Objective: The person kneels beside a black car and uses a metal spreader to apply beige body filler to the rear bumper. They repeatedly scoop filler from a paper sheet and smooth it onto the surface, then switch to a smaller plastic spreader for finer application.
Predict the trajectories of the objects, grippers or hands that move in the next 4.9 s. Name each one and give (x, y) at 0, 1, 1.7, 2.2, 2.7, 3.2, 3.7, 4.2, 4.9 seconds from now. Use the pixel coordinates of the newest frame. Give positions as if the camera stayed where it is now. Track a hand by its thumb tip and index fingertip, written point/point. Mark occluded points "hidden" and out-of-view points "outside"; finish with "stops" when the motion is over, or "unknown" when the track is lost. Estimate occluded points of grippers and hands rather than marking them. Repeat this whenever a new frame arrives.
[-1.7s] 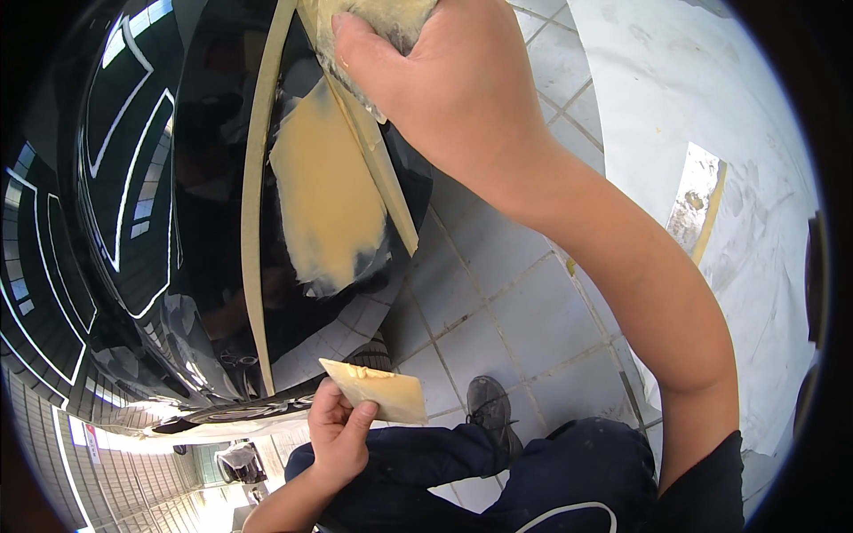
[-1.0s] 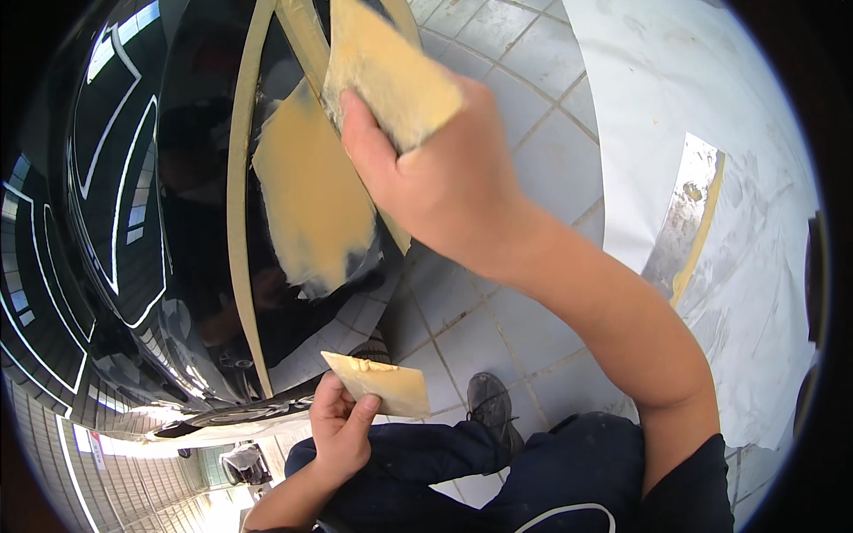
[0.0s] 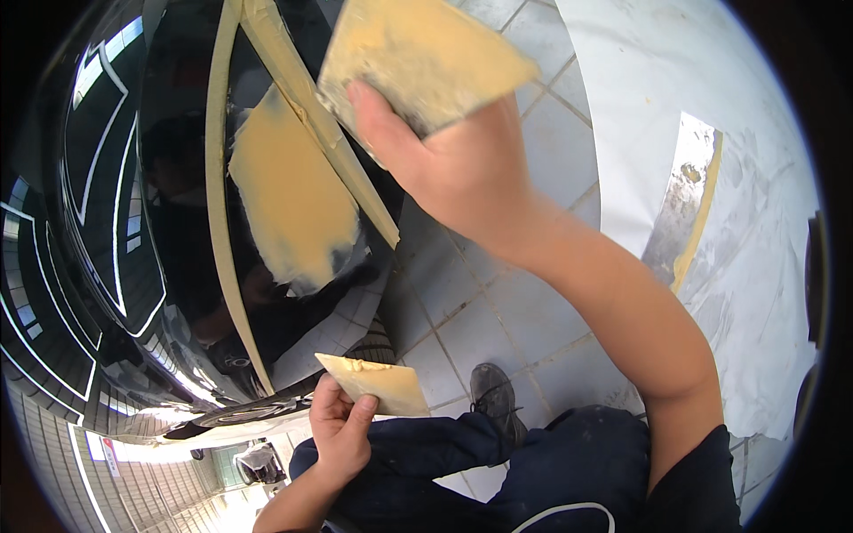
filler-coated metal spreader: (416, 67) (359, 121) (500, 321) (517, 299) (445, 165) (449, 226) (567, 216) (573, 216) (644, 85)
beige plastic spreader: (378, 385) (381, 383) (376, 310) (449, 326) (387, 350) (309, 357) (485, 308) (389, 182) (586, 193)
left hand: (371, 401)/(355, 368) (374, 398)/(361, 368) (387, 344)/(359, 300) (452, 338)/(449, 295) (376, 363)/(370, 334) (303, 367)/(294, 333) (460, 316)/(461, 276) (375, 221)/(355, 137) (557, 192)/(566, 124)
right hand: (353, 108)/(377, 110) (329, 152)/(346, 145) (509, 319)/(506, 284) (536, 299)/(528, 277) (463, 202)/(467, 182) (462, 234)/(451, 233) (582, 258)/(585, 245) (609, 222)/(612, 207) (693, 130)/(637, 64)

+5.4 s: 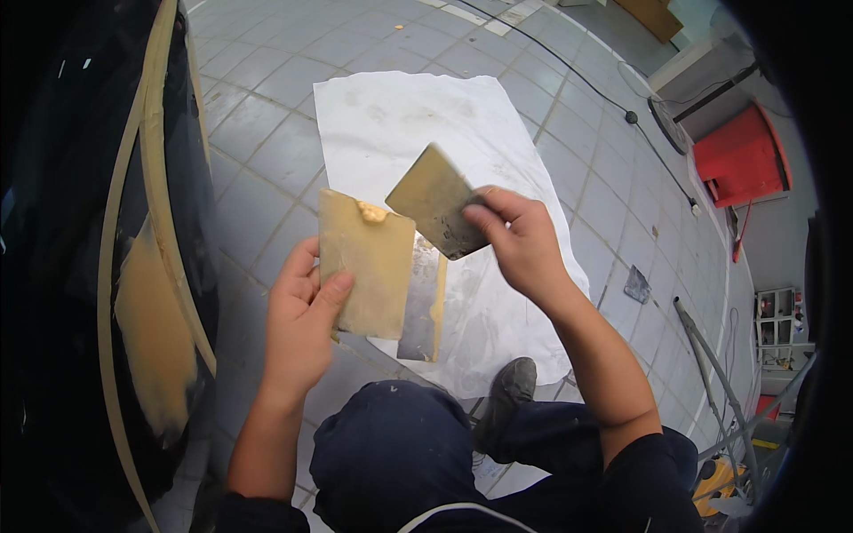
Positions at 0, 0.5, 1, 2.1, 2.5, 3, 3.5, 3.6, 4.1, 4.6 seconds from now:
filler-coated metal spreader: (440, 200) (477, 233) (458, 239) (239, 370) (237, 374) (234, 372) (220, 329) (201, 303) (129, 274) (281, 197)
beige plastic spreader: (365, 264) (410, 277) (379, 274) (287, 356) (290, 355) (291, 356) (296, 345) (297, 343) (296, 343) hidden
left hand: (346, 273)/(348, 238) (388, 278)/(396, 250) (367, 282)/(369, 247) (276, 381)/(271, 370) (271, 383)/(266, 373) (266, 384)/(262, 376) (272, 375)/(267, 368) (277, 371)/(273, 365) (290, 361)/(287, 359) (289, 346)/(286, 343)
right hand: (465, 218)/(460, 219) (439, 233)/(415, 258) (415, 228)/(426, 265) (240, 356)/(257, 346) (233, 358)/(258, 349) (224, 350)/(260, 348) (221, 324)/(240, 308) (217, 309)/(234, 291) (192, 330)/(195, 285) (231, 248)/(238, 235)

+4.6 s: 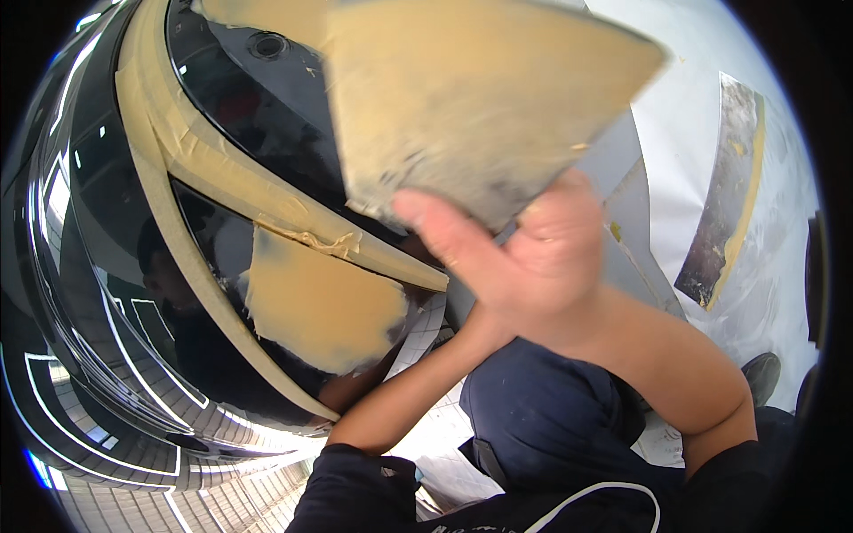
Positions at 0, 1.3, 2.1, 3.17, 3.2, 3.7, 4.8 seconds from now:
filler-coated metal spreader: (473, 107) (678, 125) (497, 187) (408, 246) (407, 247) (397, 293) (400, 280)
beige plastic spreader: hidden (587, 178) (619, 240) (615, 235) (615, 235) (615, 241) (627, 237)
left hand: (545, 258)/(547, 247) (558, 177)/(576, 153) (582, 259)/(587, 243) (597, 242)/(595, 239) (598, 242)/(595, 239) (597, 245)/(598, 239) (605, 242)/(602, 239)
right hand: (398, 214)/(408, 188) (681, 142)/(691, 141) (388, 269)/(410, 198) (353, 266)/(360, 245) (351, 267)/(358, 247) (358, 274)/(359, 263) (372, 274)/(388, 272)

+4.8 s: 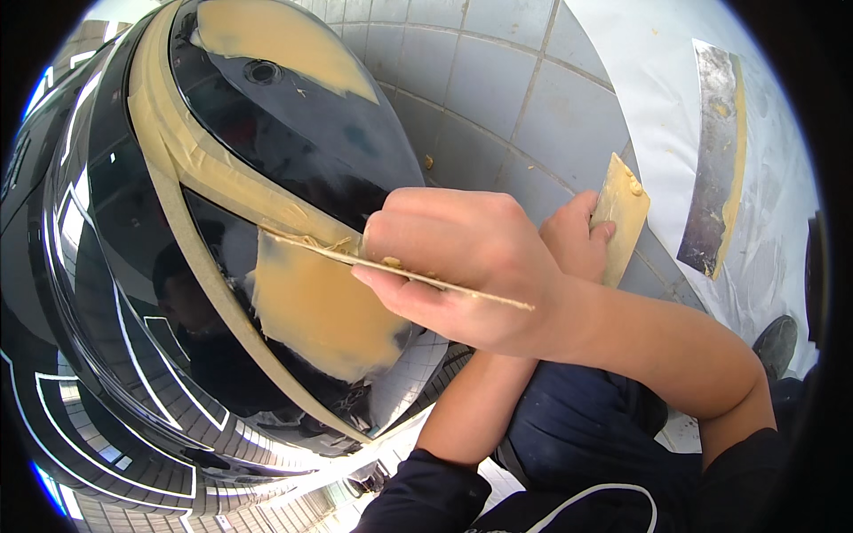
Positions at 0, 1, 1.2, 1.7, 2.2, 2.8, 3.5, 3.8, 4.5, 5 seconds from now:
filler-coated metal spreader: (400, 272) (402, 164) (379, 198) (336, 205) (362, 240) (463, 173) (463, 280) (449, 285) (480, 252) (449, 236)
beige plastic spreader: (621, 217) (620, 216) (622, 218) (619, 216) (632, 210) (627, 239) (608, 260) stops
left hand: (601, 225)/(598, 224) (598, 224)/(596, 217) (603, 228)/(602, 224) (599, 228)/(600, 223) (617, 216)/(611, 211) (602, 253)/(595, 244) (592, 272)/(582, 272) stops
right hand: (373, 270)/(387, 264) (337, 231)/(327, 189) (353, 250)/(356, 227) (332, 251)/(333, 229) (372, 266)/(357, 232) (414, 233)/(415, 199) (413, 286)/(412, 251) (411, 294)/(407, 253) (416, 264)/(396, 226) (394, 237)/(413, 212)

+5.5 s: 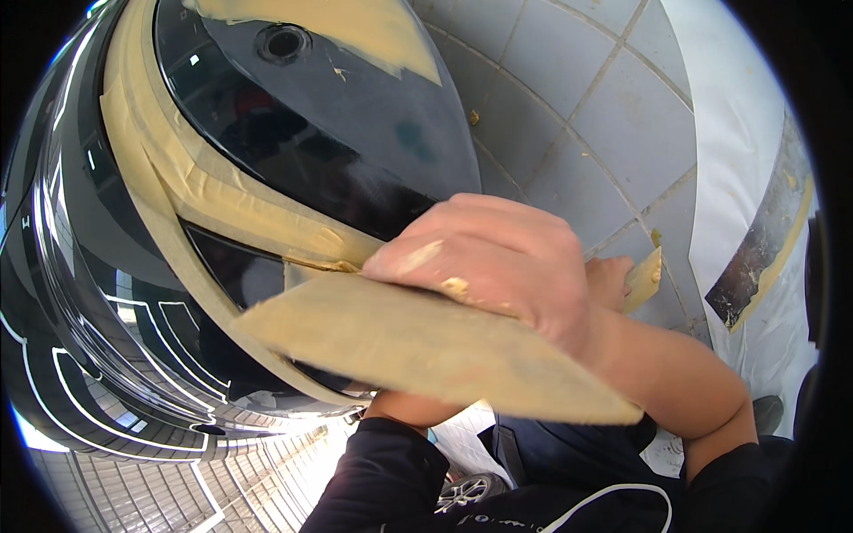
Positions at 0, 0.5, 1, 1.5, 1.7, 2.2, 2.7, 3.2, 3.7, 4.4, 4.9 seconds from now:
filler-coated metal spreader: (433, 346) (418, 332) (429, 269) (596, 98) (617, 89) (436, 247) (427, 284) (630, 49) (764, 171) hidden hidden
beige plastic spreader: (644, 280) (644, 274) (643, 277) (635, 295) (632, 302) (647, 292) (646, 290) (642, 304) (672, 291) (660, 392) hidden
long steel blade with filler edge: (770, 227) (770, 227) (770, 227) (770, 227) (770, 227) (770, 227) (770, 227) (770, 227) (779, 249) hidden hidden
left hand: (625, 289)/(616, 287) (626, 291)/(618, 286) (623, 289)/(619, 281) (633, 285)/(629, 280) (628, 290)/(625, 281) (625, 311)/(618, 305) (635, 309)/(631, 298) (626, 306)/(628, 291) (657, 292)/(655, 276) (630, 409)/(640, 372) unknown
right hand: (396, 303)/(396, 268) (397, 312)/(395, 271) (432, 287)/(424, 265) (527, 162)/(549, 129) (560, 146)/(577, 107) (406, 293)/(419, 217) (426, 294)/(442, 265) (623, 93)/(633, 64) (764, 188)/(774, 199) unknown

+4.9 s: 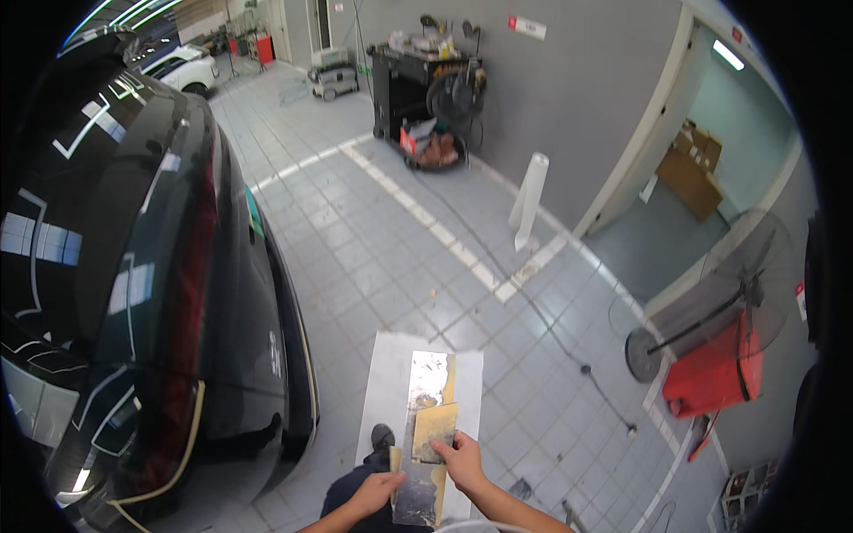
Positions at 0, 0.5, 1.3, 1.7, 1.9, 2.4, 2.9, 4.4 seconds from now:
filler-coated metal spreader: (435, 432) (589, 366) (509, 135) (491, 136) (478, 113) (405, 55) (350, 43) (262, 61)
beige plastic spreader: (395, 466) hidden hidden hidden (422, 74) (386, 49) (343, 53) (250, 64)
long steel blade with filler edge: (425, 440) (412, 200) (416, 92) (425, 61) stops
left hand: (400, 479)/(405, 484) (414, 238)/(415, 251) (413, 109)/(414, 116) (423, 72)/(425, 78) (424, 71)/(421, 77) (388, 51)/(378, 48) (343, 52)/(337, 53) (255, 63)/(247, 66)
right hand: (429, 442)/(430, 441) (581, 369)/(585, 368) (508, 142)/(512, 144) (488, 137)/(490, 139) (475, 114)/(477, 115) (408, 55)/(407, 55) (356, 43)/(350, 40) (264, 58)/(263, 59)

